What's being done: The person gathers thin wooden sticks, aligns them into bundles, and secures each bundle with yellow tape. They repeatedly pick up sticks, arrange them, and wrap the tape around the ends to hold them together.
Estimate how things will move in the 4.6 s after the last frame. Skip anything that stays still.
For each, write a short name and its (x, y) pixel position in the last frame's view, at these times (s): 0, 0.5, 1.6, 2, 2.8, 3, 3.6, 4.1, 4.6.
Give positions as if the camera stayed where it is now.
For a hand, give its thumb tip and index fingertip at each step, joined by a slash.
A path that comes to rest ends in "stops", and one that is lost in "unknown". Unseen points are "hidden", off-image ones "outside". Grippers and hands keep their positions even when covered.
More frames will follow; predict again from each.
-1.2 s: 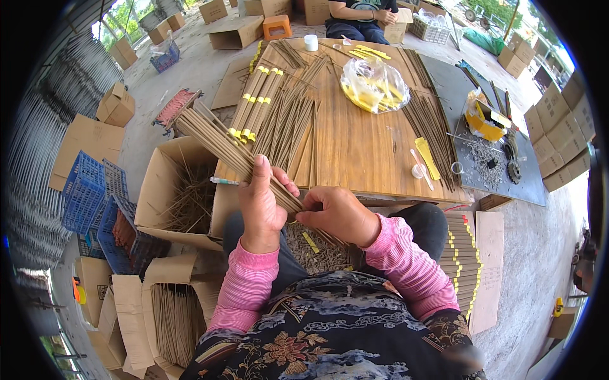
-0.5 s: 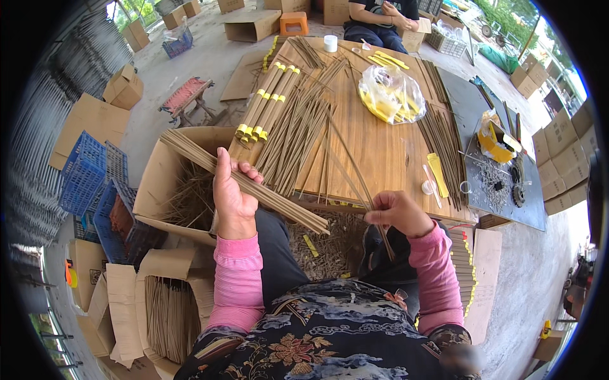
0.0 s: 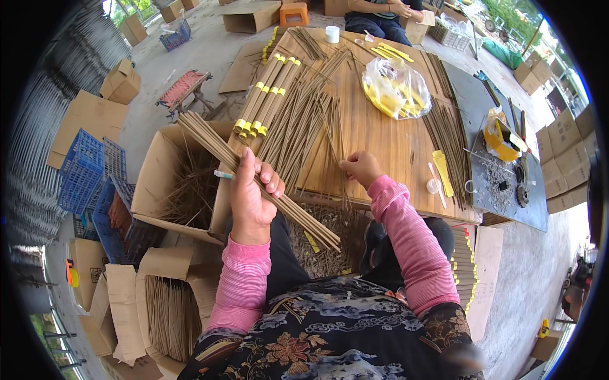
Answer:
bundle of thin wooden sticks: (259, 180) (292, 194) (272, 191) (276, 181) (292, 194) (292, 190) (300, 206) (292, 194) (278, 182)
left hand: (241, 149)/(254, 170) (267, 154)/(285, 175) (247, 148)/(258, 168) (279, 155)/(284, 174) (284, 148)/(290, 173) (291, 150)/(295, 175) (281, 150)/(289, 172) (286, 146)/(287, 172) (270, 146)/(278, 169)
right hand: (341, 162)/(348, 163) (308, 244)/(315, 248) (374, 201)/(347, 213) (326, 235)/(330, 213) (305, 242)/(318, 245) (305, 238)/(317, 237) (303, 251)/(314, 256) (300, 239)/(314, 240) (304, 237)/(314, 235)

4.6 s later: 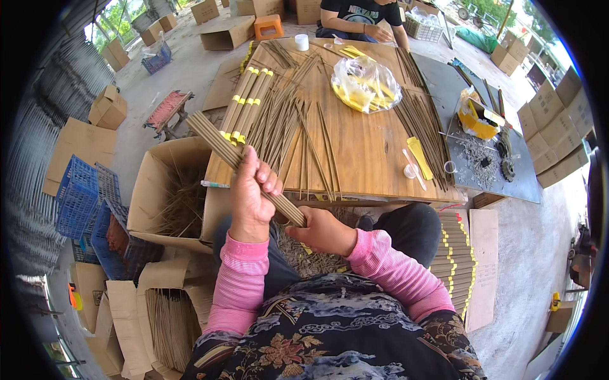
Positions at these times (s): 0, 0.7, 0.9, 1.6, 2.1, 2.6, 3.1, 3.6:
bundle of thin wooden sticks: (256, 180) (261, 167) (262, 168) (257, 165) (254, 165) (264, 170) stops
left hand: (244, 148)/(254, 168) (243, 140)/(254, 156) (245, 144)/(257, 157) (244, 145)/(258, 157) (245, 144)/(254, 157) (258, 147)/(261, 159) (251, 144)/(256, 155) (252, 144)/(259, 155)
right hand: (286, 231)/(296, 229) (346, 171)/(352, 173) (337, 167)/(339, 164) (295, 202)/(286, 185) (296, 209)/(289, 188) (277, 208)/(283, 217) (278, 210)/(286, 217) (275, 213)/(285, 220)

